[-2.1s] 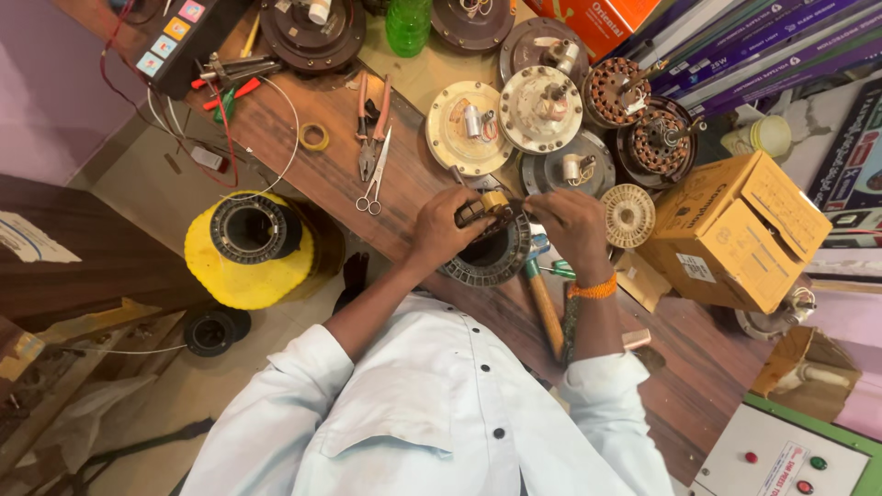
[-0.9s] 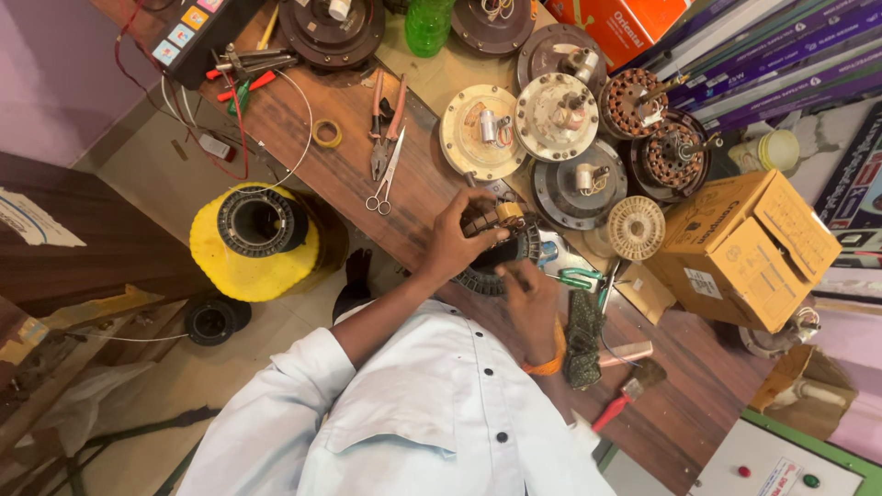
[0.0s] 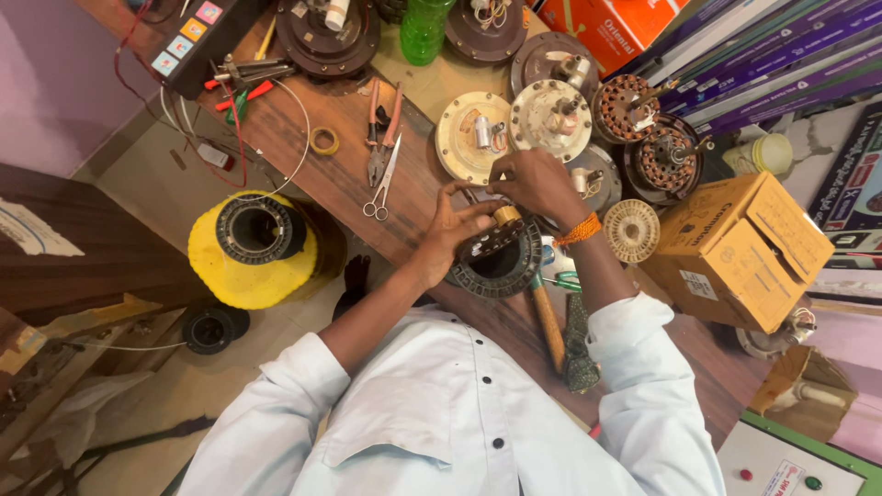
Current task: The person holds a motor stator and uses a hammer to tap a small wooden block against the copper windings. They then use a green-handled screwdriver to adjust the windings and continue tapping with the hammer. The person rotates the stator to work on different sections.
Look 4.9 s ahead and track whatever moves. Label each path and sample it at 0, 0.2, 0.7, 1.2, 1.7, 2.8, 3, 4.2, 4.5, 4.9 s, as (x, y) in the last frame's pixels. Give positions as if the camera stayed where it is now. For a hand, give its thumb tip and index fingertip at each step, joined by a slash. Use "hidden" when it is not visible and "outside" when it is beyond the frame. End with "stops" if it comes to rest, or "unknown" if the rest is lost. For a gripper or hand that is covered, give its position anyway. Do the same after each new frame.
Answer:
left hand: (486, 222)/(471, 186) (506, 235)/(482, 181) (505, 242)/(487, 197) (501, 240)/(491, 216) (502, 248)/(491, 194) (500, 245)/(483, 227) (500, 243)/(483, 224) (502, 245)/(491, 208) (500, 239)/(488, 216) (503, 239)/(487, 207)
right hand: (490, 184)/(494, 176) (502, 195)/(508, 189) (499, 257)/(503, 259) (536, 219)/(540, 215) (501, 195)/(503, 190) (545, 250)/(552, 248) (526, 211)/(533, 208) (506, 285)/(510, 284) (549, 225)/(554, 222) (501, 184)/(506, 177)

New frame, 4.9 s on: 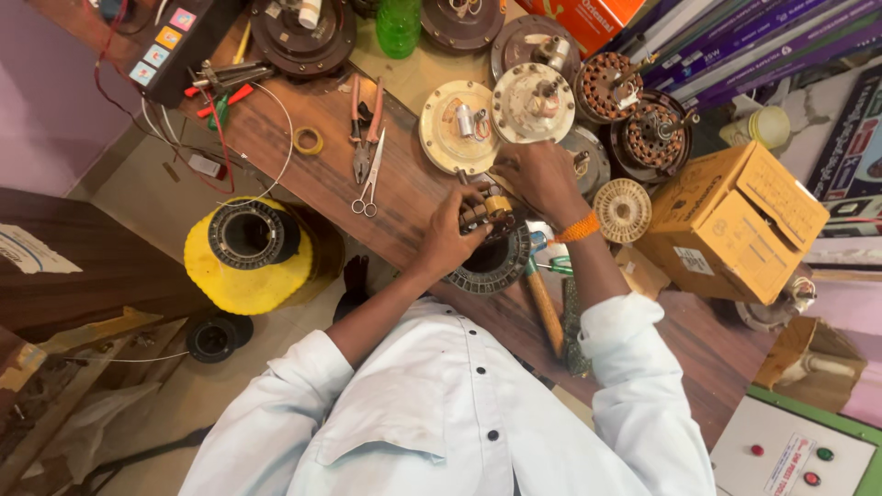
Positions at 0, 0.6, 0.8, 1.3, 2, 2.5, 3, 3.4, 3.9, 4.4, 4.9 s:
left hand: (495, 224)/(478, 192) (490, 227)/(482, 186) (498, 234)/(482, 195) (497, 224)/(481, 204) (488, 216)/(475, 170) (493, 238)/(474, 196) (487, 224)/(469, 208) (490, 231)/(479, 210) (481, 217)/(476, 177) (497, 232)/(494, 190) (495, 229)/(482, 208)
right hand: (490, 168)/(495, 160) (499, 244)/(501, 241) (499, 267)/(501, 268) (507, 188)/(508, 179) (492, 220)/(500, 214) (486, 262)/(487, 256) (541, 262)/(535, 253) (545, 205)/(547, 202) (468, 171)/(476, 162) (496, 244)/(504, 242) (537, 241)/(542, 236)

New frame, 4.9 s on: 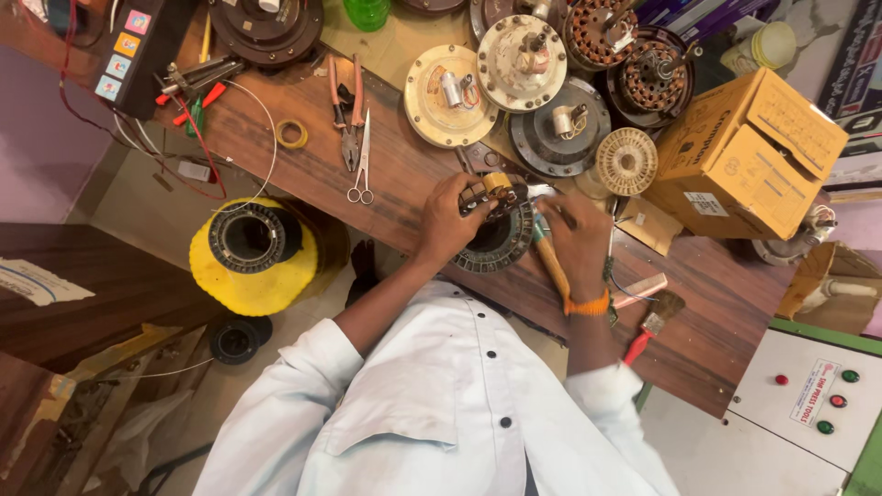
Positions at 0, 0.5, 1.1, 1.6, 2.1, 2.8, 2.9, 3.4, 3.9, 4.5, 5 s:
left hand: (496, 201)/(480, 181) (498, 193)/(472, 153) (497, 192)/(460, 145) (494, 195)/(469, 158) (498, 189)/(477, 169) (493, 183)/(474, 152) (505, 198)/(483, 163) (504, 190)/(484, 172) (494, 180)/(470, 137) (503, 200)/(483, 181) (489, 193)/(468, 149)
right hand: (541, 207)/(545, 201) (488, 162)/(487, 155) (488, 188)/(493, 181) (531, 231)/(530, 228) (490, 136)/(491, 127) (505, 218)/(513, 217) (501, 246)/(506, 245) (512, 146)/(513, 139) (493, 151)/(499, 148) (542, 214)/(547, 213) (477, 147)/(480, 138)

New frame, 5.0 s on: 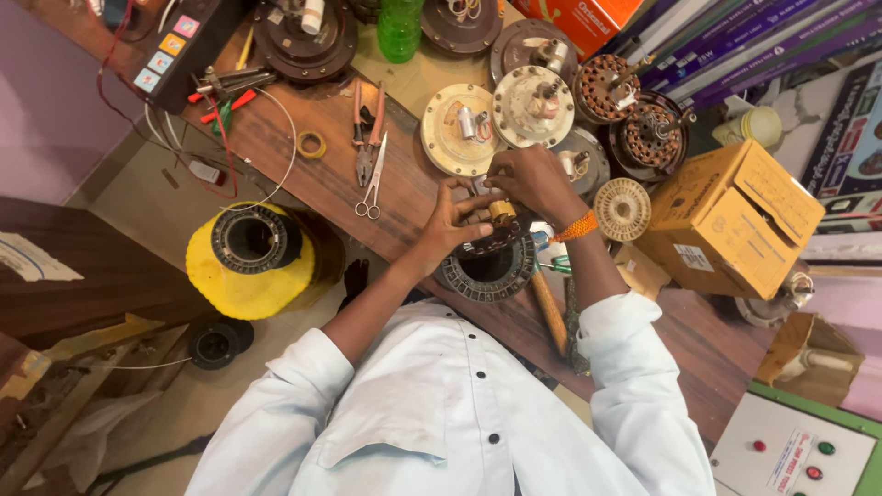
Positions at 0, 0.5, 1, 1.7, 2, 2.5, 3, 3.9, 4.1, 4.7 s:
left hand: (493, 223)/(477, 181) (493, 219)/(494, 195) (496, 234)/(481, 214) (495, 220)/(479, 173) (502, 237)/(498, 203) (502, 240)/(487, 219) (504, 226)/(490, 180) (501, 230)/(485, 213) (504, 227)/(485, 207) (487, 235)/(474, 191)
right hand: (486, 180)/(489, 172) (518, 236)/(524, 235) (546, 241)/(550, 239) (502, 198)/(509, 198) (489, 276)/(491, 273) (531, 212)/(536, 211) (505, 201)/(512, 199) (520, 206)/(525, 203) (516, 197)/(524, 199) (494, 190)/(499, 180)

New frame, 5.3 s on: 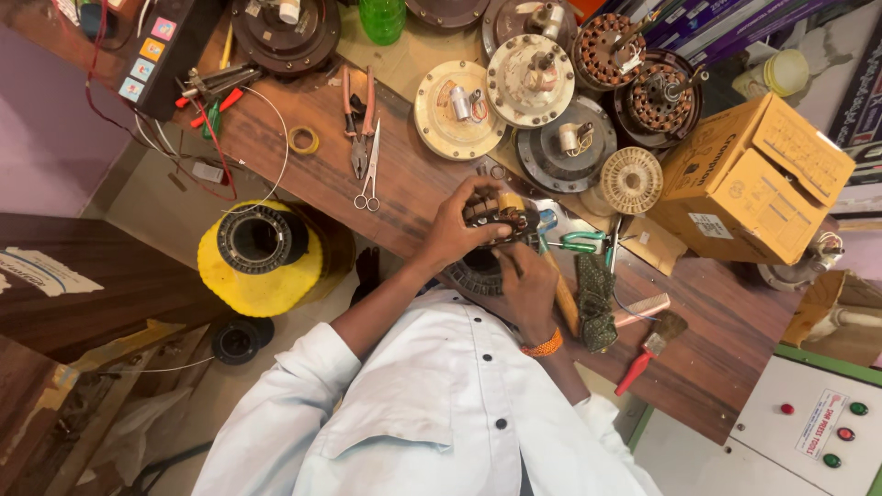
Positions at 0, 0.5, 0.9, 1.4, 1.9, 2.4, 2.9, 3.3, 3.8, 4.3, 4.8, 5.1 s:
left hand: (508, 229)/(498, 189) (511, 222)/(496, 203) (493, 204)/(487, 165) (499, 220)/(493, 202) (503, 226)/(481, 215) (491, 210)/(468, 152) (502, 238)/(503, 186) (510, 229)/(502, 202) (513, 225)/(499, 197) (501, 220)/(489, 156) (503, 219)/(501, 193) (511, 231)/(499, 203)
right hand: (498, 250)/(501, 248) (528, 195)/(534, 191) (501, 179)/(506, 175) (506, 260)/(511, 259) (547, 201)/(552, 198) (490, 176)/(493, 171) (517, 247)/(523, 250) (546, 264)/(548, 267) (518, 166)/(519, 163) (502, 171)/(512, 172) (503, 259)/(504, 259) (553, 228)/(556, 227)

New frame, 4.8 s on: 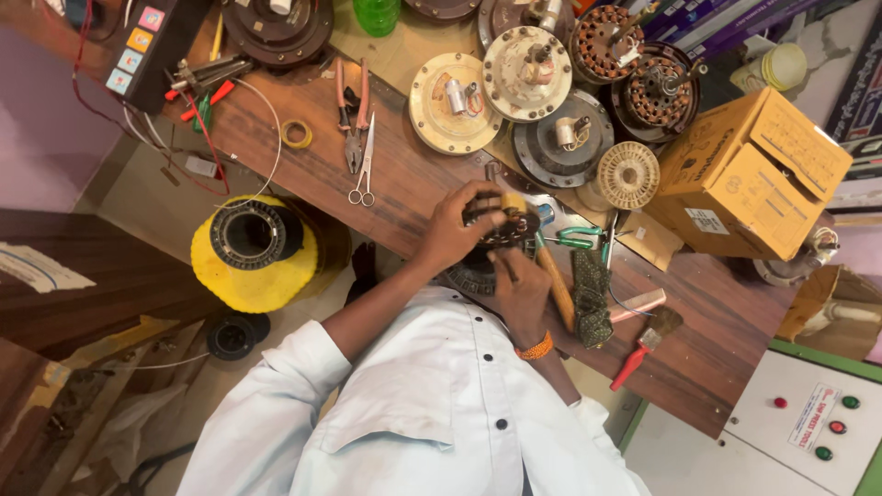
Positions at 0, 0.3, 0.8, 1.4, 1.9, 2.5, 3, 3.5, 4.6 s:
motor stator with copper windings: (503, 219) (502, 221) (504, 219) (507, 214) (504, 216) (503, 218) (505, 227) (500, 279) (474, 277)
green-handled screwdriver: (575, 242) (575, 242) (575, 242) (575, 242) (575, 242) (575, 242) (575, 242) (575, 242) (606, 257)
left hand: (500, 215)/(497, 189) (508, 227)/(496, 199) (504, 219)/(474, 153) (506, 211)/(512, 185) (506, 224)/(492, 209) (505, 211)/(493, 162) (509, 237)/(503, 207) (494, 289)/(494, 278) (474, 295)/(466, 278)
right hand: (500, 255)/(501, 255) (550, 224)/(553, 223) (503, 178)/(503, 171) (514, 241)/(518, 237) (547, 203)/(553, 198) (520, 185)/(529, 180) (524, 262)/(524, 260) (539, 313)/(547, 312) (592, 253)/(606, 249)

